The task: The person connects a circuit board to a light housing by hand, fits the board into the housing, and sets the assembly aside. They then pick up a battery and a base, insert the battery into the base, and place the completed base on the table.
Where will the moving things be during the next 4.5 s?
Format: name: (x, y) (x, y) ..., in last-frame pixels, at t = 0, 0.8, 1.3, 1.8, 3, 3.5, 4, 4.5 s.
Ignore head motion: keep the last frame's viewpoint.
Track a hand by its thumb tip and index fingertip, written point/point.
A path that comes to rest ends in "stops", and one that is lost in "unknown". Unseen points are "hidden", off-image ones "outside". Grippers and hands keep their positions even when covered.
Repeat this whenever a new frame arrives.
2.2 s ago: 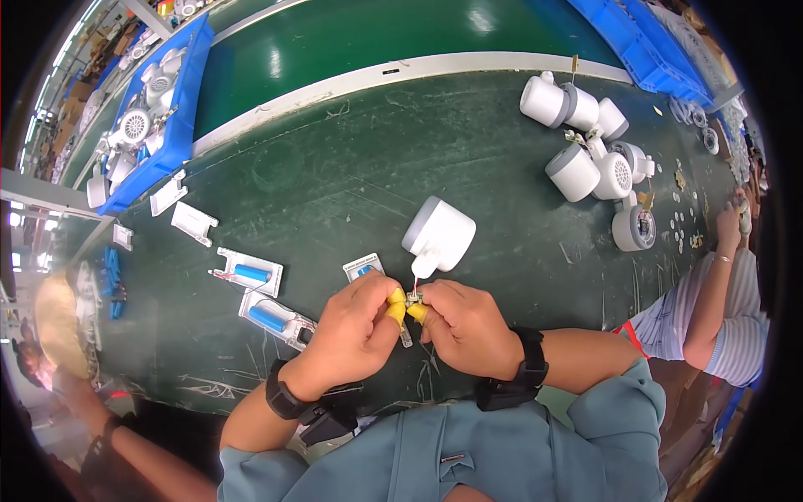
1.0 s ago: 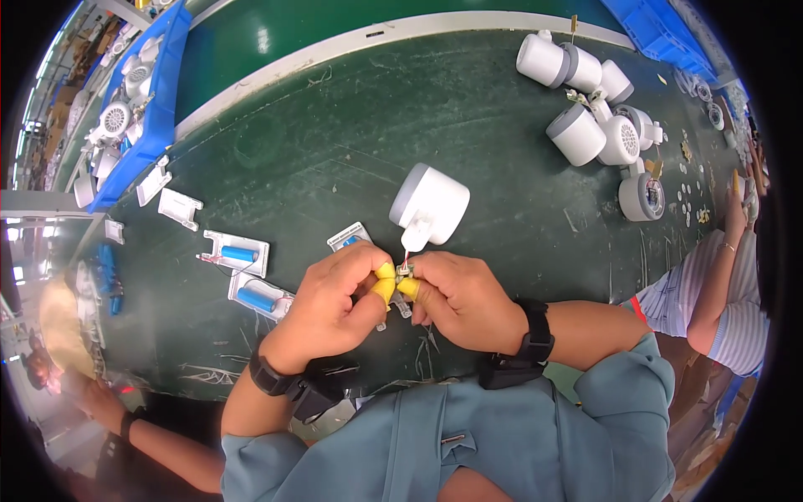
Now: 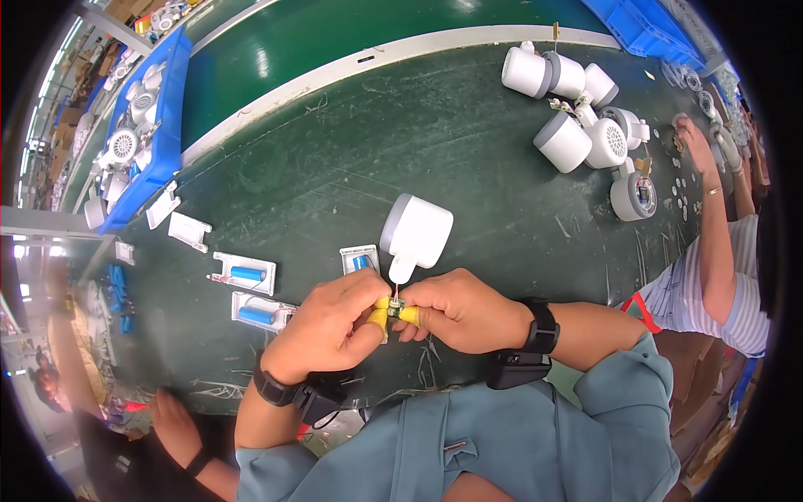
white fan head housing with circuit board: (417, 231) (437, 231) (403, 236) (165, 316) (150, 299) stops
white base with blue battery: (360, 261) (387, 258) (384, 337) hidden (177, 286) stops
white fan head housing with circuit board: (605, 142) (605, 142) (605, 142) (605, 142) (605, 142) (608, 145) (532, 154) (500, 188)
white base with blue battery: (261, 314) (261, 314) (261, 314) (261, 314) (380, 305) (388, 307) (394, 317) (401, 318)
white fan head housing with circuit board: (562, 142) (562, 142) (562, 142) (562, 142) hidden (556, 174) (462, 178) (438, 134)
left hand: (369, 320)/(384, 301) (392, 328)/(397, 308) (353, 337)/(350, 316) (141, 340)/(131, 328) (377, 292)/(386, 279) (380, 299)/(391, 287) (388, 303)/(395, 290) (384, 309)/(395, 293)
right hand: (413, 310)/(402, 322) (429, 286)/(426, 192) (424, 278)/(418, 193) (431, 270)/(405, 236) (542, 121)/(556, 99) (566, 158)/(571, 140) (498, 175)/(486, 160) (478, 259)/(461, 253)

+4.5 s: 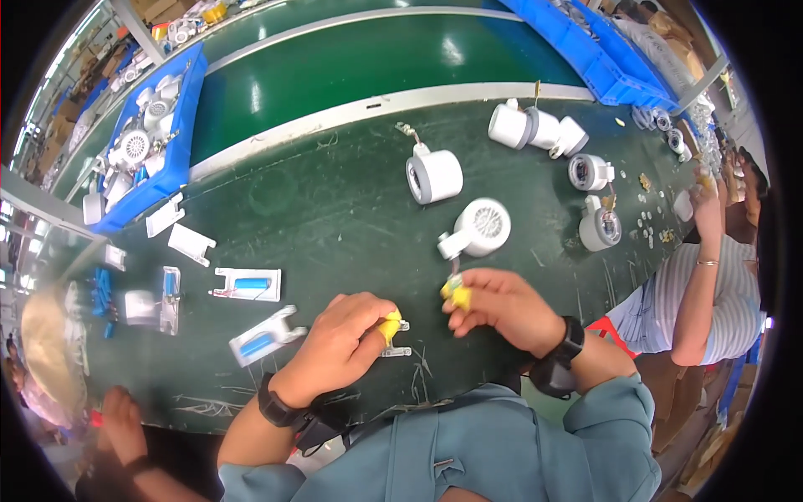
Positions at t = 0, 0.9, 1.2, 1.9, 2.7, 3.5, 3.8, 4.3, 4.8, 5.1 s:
white fan head housing with circuit board: (483, 226) (453, 274) (448, 279) (447, 280) (444, 284) (368, 358) (185, 355) (162, 357) stops
white base with blue battery: (394, 341) (397, 354) (401, 359) (405, 361) (395, 368) (314, 394) (149, 394) (159, 387) stops
white base with blue battery: (266, 338) (266, 338) (266, 338) (266, 338) (266, 338) (266, 338) (266, 338) (307, 308) (359, 292) (349, 298)
left hand: (381, 331)/(392, 316) (384, 341)/(389, 325) (383, 347)/(391, 332) (388, 346)/(396, 329) (384, 352)/(394, 340) (300, 379)/(306, 358) (137, 376)/(134, 359) (304, 337)/(316, 315) (352, 309)/(358, 292) (344, 319)/(346, 294)
right hand: (465, 286)/(450, 282) (418, 336)/(411, 341) (424, 341)/(414, 341) (423, 336)/(415, 339) (418, 346)/(409, 355) (437, 389)/(428, 384) (429, 394)/(419, 387) (418, 365)/(415, 357) (403, 140)/(413, 132) (421, 237)/(408, 232)

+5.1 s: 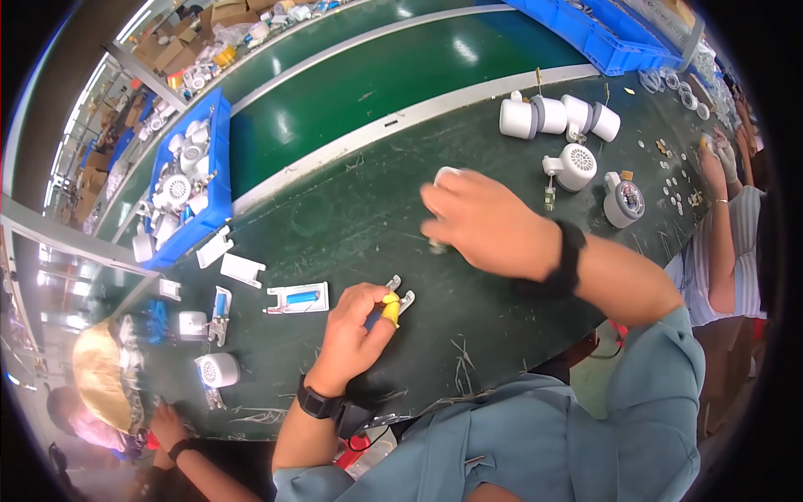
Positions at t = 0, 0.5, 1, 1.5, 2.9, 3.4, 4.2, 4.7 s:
white fan head housing with circuit board: (448, 179) (452, 247) (449, 247) (452, 252) (453, 256) (452, 250) (451, 263) (454, 257)
white base with blue battery: (391, 299) (411, 308) (430, 308) (424, 303) (432, 302) (428, 297) (433, 311) (411, 324)
left hand: (390, 319)/(389, 296) (407, 328)/(414, 310) (424, 330)/(434, 314) (430, 338)/(434, 315) (440, 339)/(446, 323) (429, 337)/(440, 312) (430, 348)/(443, 330) (421, 343)/(428, 323)
right hand: (453, 235)/(440, 232) (521, 317)/(497, 280) (495, 309)/(481, 312) (465, 326)/(454, 336) (470, 331)/(464, 337) (464, 330)/(454, 334) (460, 340)/(455, 349) (465, 366)/(456, 363)

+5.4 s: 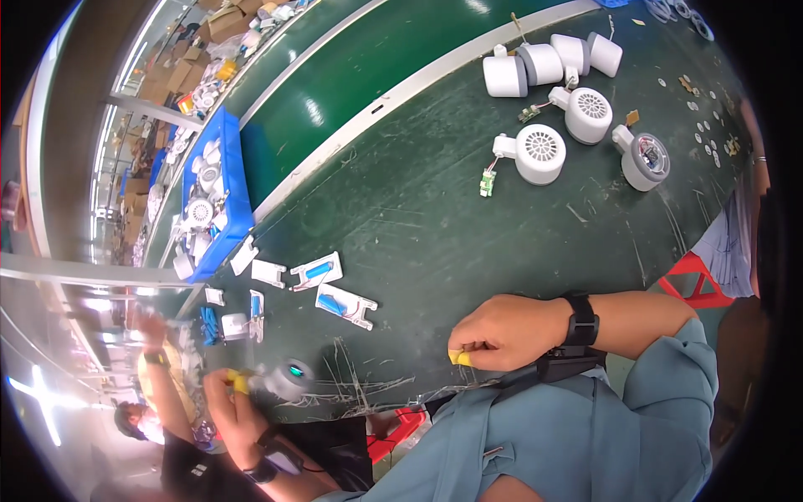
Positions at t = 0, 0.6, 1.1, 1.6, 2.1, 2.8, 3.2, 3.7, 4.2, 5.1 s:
white fan head housing with circuit board: (290, 379) (222, 358) (222, 358) (222, 358) (222, 358) hidden hidden hidden hidden hidden
white base with blue battery: (298, 357) (234, 375) (234, 375) hidden hidden hidden hidden hidden hidden hidden
white fan head housing with circuit board: (540, 153) (540, 153) (540, 153) (540, 153) (540, 153) (540, 153) (540, 153) (474, 184) (442, 216) (443, 218)
white base with blue battery: (344, 305) (351, 299) (348, 299) hidden hidden (427, 279) (420, 289) (417, 289) (410, 292) (406, 278)
left hand: (241, 386)/(239, 377) (342, 320)/(351, 305) (343, 318)/(344, 299) (444, 304)/(441, 289) (438, 309)/(438, 291) (441, 315)/(442, 296) (424, 308)/(425, 290) (417, 309)/(421, 290) (429, 313)/(424, 287) (433, 311)/(431, 294)
right hand: (468, 359)/(460, 358) (470, 353)/(460, 352) (469, 319)/(455, 317) (479, 290)/(460, 257) (478, 294)/(471, 291) (473, 297)/(458, 289) (500, 194)/(497, 187) (457, 247)/(452, 257) (460, 289)/(453, 301) (464, 302)/(460, 310)

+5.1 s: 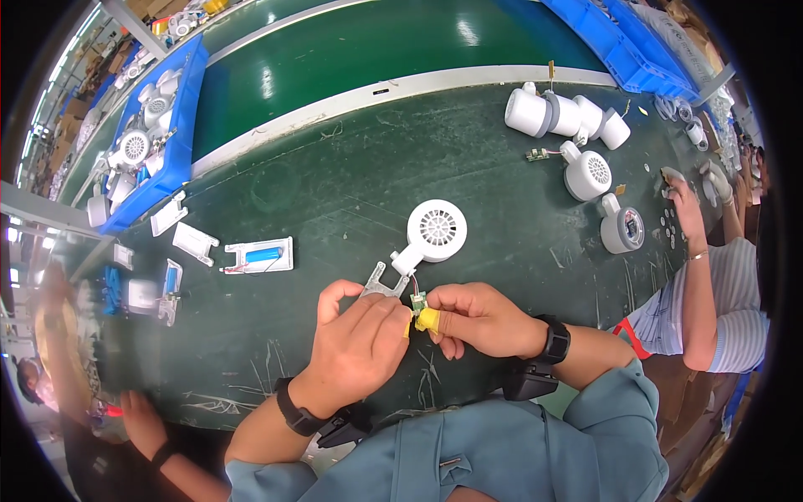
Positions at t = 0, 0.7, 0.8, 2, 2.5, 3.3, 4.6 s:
white fan head housing with circuit board: (437, 230) (436, 235) (436, 236) (441, 238) (441, 240) (443, 241) (167, 386)
white base with blue battery: (381, 287) (403, 294) (400, 293) (410, 293) (408, 295) (421, 296) (143, 361)
left hand: (398, 327)/(406, 311) (388, 328)/(401, 307) (388, 329)/(401, 308) (397, 329)/(408, 313) (383, 328)/(399, 310) (379, 332)/(400, 315) (346, 315)/(349, 292)
right hand: (434, 322)/(427, 330) (425, 324)/(420, 331) (426, 325)/(421, 331) (431, 325)/(430, 328) (427, 329)/(418, 339) (418, 332)/(412, 342) (423, 347)/(411, 347)

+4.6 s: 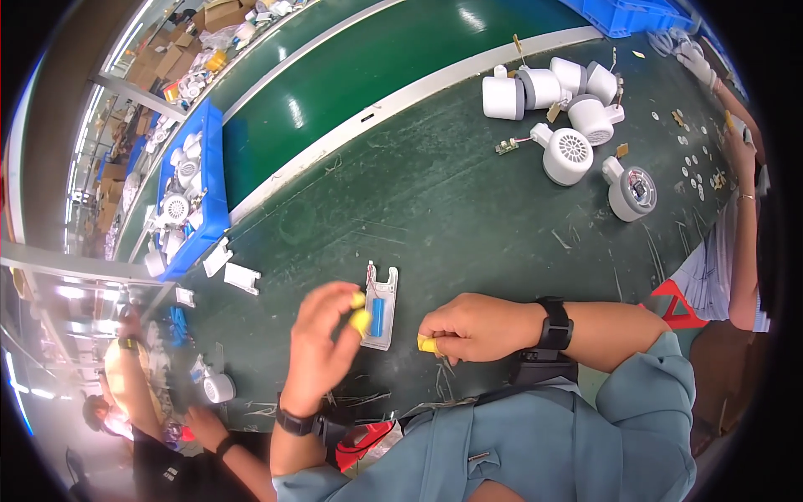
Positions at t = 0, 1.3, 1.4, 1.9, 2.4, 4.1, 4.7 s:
white fan head housing with circuit board: (567, 156) (561, 156) (517, 164) (411, 206) (421, 227) (421, 236) (410, 251)
white base with blue battery: (379, 309) (396, 333) (402, 337) (399, 342) (404, 346) (415, 354) (394, 361)
left hand: (365, 322)/(363, 303) (391, 313)/(403, 296) (398, 314)/(410, 299) (400, 317)/(404, 304) (405, 317)/(409, 295) (412, 327)/(414, 312) (392, 335)/(398, 321)
right hand: (437, 345)/(428, 346) (505, 150)/(496, 151) (480, 183)/(470, 191) (433, 273)/(432, 288) (439, 303)/(435, 313) (441, 318)/(432, 316) (430, 326)/(414, 331)

